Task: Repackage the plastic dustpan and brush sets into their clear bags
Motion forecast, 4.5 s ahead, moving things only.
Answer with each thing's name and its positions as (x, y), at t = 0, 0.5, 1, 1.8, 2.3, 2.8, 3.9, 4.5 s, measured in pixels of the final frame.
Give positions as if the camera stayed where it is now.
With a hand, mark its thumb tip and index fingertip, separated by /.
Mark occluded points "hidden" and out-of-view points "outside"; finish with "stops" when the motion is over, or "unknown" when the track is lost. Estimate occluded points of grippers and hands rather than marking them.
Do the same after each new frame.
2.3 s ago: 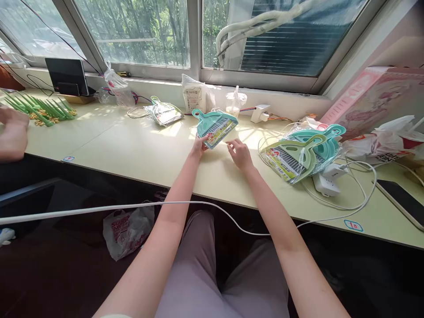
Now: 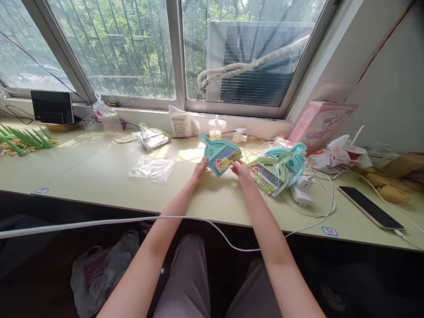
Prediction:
teal plastic dustpan: (220, 155) (208, 145) (219, 158) (198, 169) (192, 156) (219, 163) (219, 161) (179, 150)
teal hand brush: (221, 156) (209, 145) (218, 161) (223, 181) (222, 182) (219, 166) (219, 164) (181, 151)
colorful paper label card: (227, 162) (222, 198) (222, 198) (222, 198) hidden hidden hidden (205, 179)
left hand: (208, 158)/(210, 161) (202, 156)/(202, 152) (210, 160)/(213, 158) (183, 158)/(185, 159) (178, 154)/(178, 152) (212, 158)/(213, 155) (213, 160)/(211, 156) (173, 151)/(171, 154)
right hand: (228, 161)/(232, 160) (215, 163)/(219, 149) (221, 158)/(233, 155) (218, 170)/(221, 169) (228, 173)/(228, 173) (228, 155)/(228, 154) (234, 151)/(230, 150) (205, 175)/(204, 180)

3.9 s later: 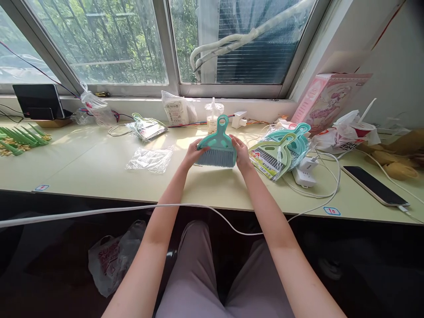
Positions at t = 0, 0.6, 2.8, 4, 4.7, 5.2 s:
teal plastic dustpan: (217, 148) (175, 138) (206, 138) (213, 140) (218, 140) (213, 152)
teal hand brush: (217, 150) (177, 139) (207, 141) (213, 142) (218, 142) (213, 152)
colorful paper label card: hidden (202, 166) (223, 141) (216, 150) (221, 148) (219, 153)
clear plastic bag: (149, 160) (149, 160) (149, 160) (149, 160) (167, 153) (170, 151)
left hand: (210, 146)/(208, 142) (169, 140)/(167, 144) (202, 140)/(200, 140) unknown
right hand: (232, 136)/(228, 135) (203, 163)/(203, 168) (222, 142)/(222, 148) (217, 148)/(219, 147) (222, 148)/(224, 146) (221, 155)/(223, 151)

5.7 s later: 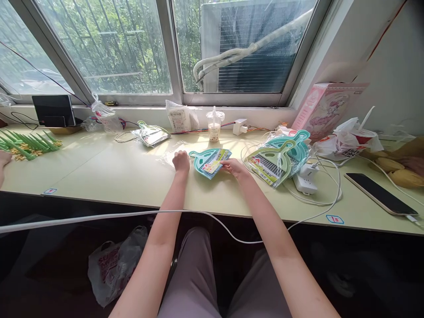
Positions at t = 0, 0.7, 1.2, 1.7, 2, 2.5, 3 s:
teal plastic dustpan: (209, 162) (210, 157) (211, 149) (219, 143) (218, 143) (218, 145) (223, 145)
teal hand brush: (209, 162) (210, 157) (211, 150) (220, 144) (219, 144) (218, 146) (223, 146)
colorful paper label card: (216, 163) (214, 161) (216, 156) (222, 151) (220, 152) (221, 153) (229, 156)
clear plastic bag: (171, 156) (188, 143) (187, 138) (198, 135) (195, 133) (196, 134) (202, 137)
left hand: (186, 155)/(189, 157) (201, 152)/(204, 152) (194, 142)/(197, 142) (213, 152)/(210, 145) (210, 153)/(205, 141) (211, 155)/(204, 143) (219, 160)/(210, 141)
right hand: (219, 163)/(220, 160) (215, 160)/(216, 157) (217, 156)/(218, 154) (224, 152)/(229, 148) (223, 152)/(227, 147) (224, 153)/(228, 148) (230, 150)/(238, 148)

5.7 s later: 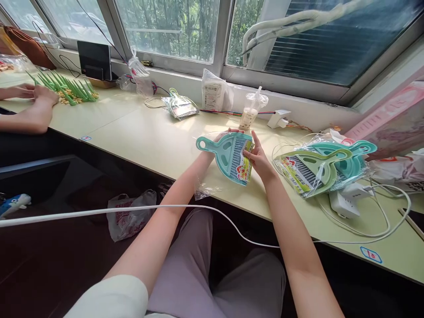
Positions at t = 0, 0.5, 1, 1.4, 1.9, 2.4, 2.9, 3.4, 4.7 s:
teal plastic dustpan: (231, 155) (227, 160) (235, 144) (242, 140) (262, 135) (263, 134) (258, 128) (266, 129) (257, 133)
teal hand brush: (233, 156) (228, 160) (236, 145) (243, 141) (263, 136) (263, 135) (258, 129) (267, 130) (256, 134)
colorful paper label card: (246, 162) (242, 164) (245, 154) (250, 151) (263, 148) (262, 146) (259, 140) (268, 139) (259, 141)
clear plastic bag: hidden hidden (230, 139) (241, 135) (261, 127) (266, 126) (260, 124) (266, 131) (256, 136)
right hand: (243, 150)/(253, 130) (240, 153)/(246, 131) (248, 143)/(268, 133) (257, 140)/(277, 131) (266, 139)/(287, 128) (282, 139)/(294, 134) (266, 140)/(292, 140) (271, 141)/(301, 141) (261, 142)/(289, 140)

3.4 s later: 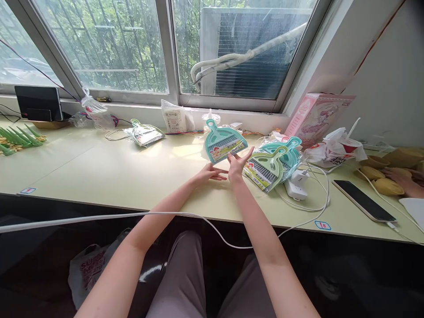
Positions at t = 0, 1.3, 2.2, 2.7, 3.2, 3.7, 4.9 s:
teal plastic dustpan: (224, 143) (217, 148) (217, 147) (217, 149) (201, 149) (207, 156) (210, 151)
teal hand brush: (225, 144) (217, 149) (217, 148) (217, 149) (201, 150) (207, 156) (210, 152)
colorful paper label card: (228, 151) (221, 154) (219, 155) (220, 155) (204, 155) (209, 161) (210, 159)
clear plastic bag: (224, 145) (218, 151) (217, 150) (217, 152) (201, 151) (208, 156) (210, 153)
left hand: (224, 170)/(224, 160) (216, 162)/(213, 154) (216, 160)/(210, 152) (215, 161)/(210, 152) (197, 158)/(194, 152) (199, 164)/(200, 160) (202, 157)/(195, 148)
right hand: (229, 152)/(253, 148) (223, 155)/(245, 148) (219, 157)/(240, 147) (221, 158)/(241, 150) (226, 159)/(221, 152) (224, 153)/(224, 154) (222, 158)/(224, 152)

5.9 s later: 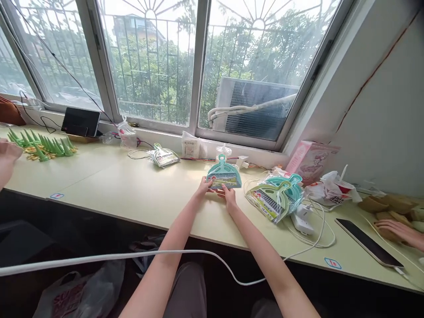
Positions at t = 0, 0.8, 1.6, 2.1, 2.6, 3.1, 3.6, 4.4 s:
teal plastic dustpan: (223, 175) (244, 178) stops
teal hand brush: (223, 176) (244, 178) stops
colorful paper label card: (223, 184) (240, 180) stops
clear plastic bag: (223, 177) (243, 178) stops
green dustpan and brush set: (165, 157) (165, 157) (166, 157) (173, 164) (208, 184) (207, 172) (215, 173) (215, 175)
clear plastic bag: (166, 158) (166, 158) (166, 158) (174, 165) (208, 185) (206, 173) (211, 171) (169, 170)
left hand: (215, 180)/(211, 179) (204, 178)/(205, 179) (162, 163)/(159, 164) (173, 173)/(172, 172) unknown
right hand: (221, 184)/(220, 186) (237, 172)/(235, 171) (211, 193)/(205, 192) (213, 191)/(207, 188) (217, 192)/(207, 186) (210, 186)/(209, 183) (220, 181)/(223, 182) (222, 180)/(226, 181)

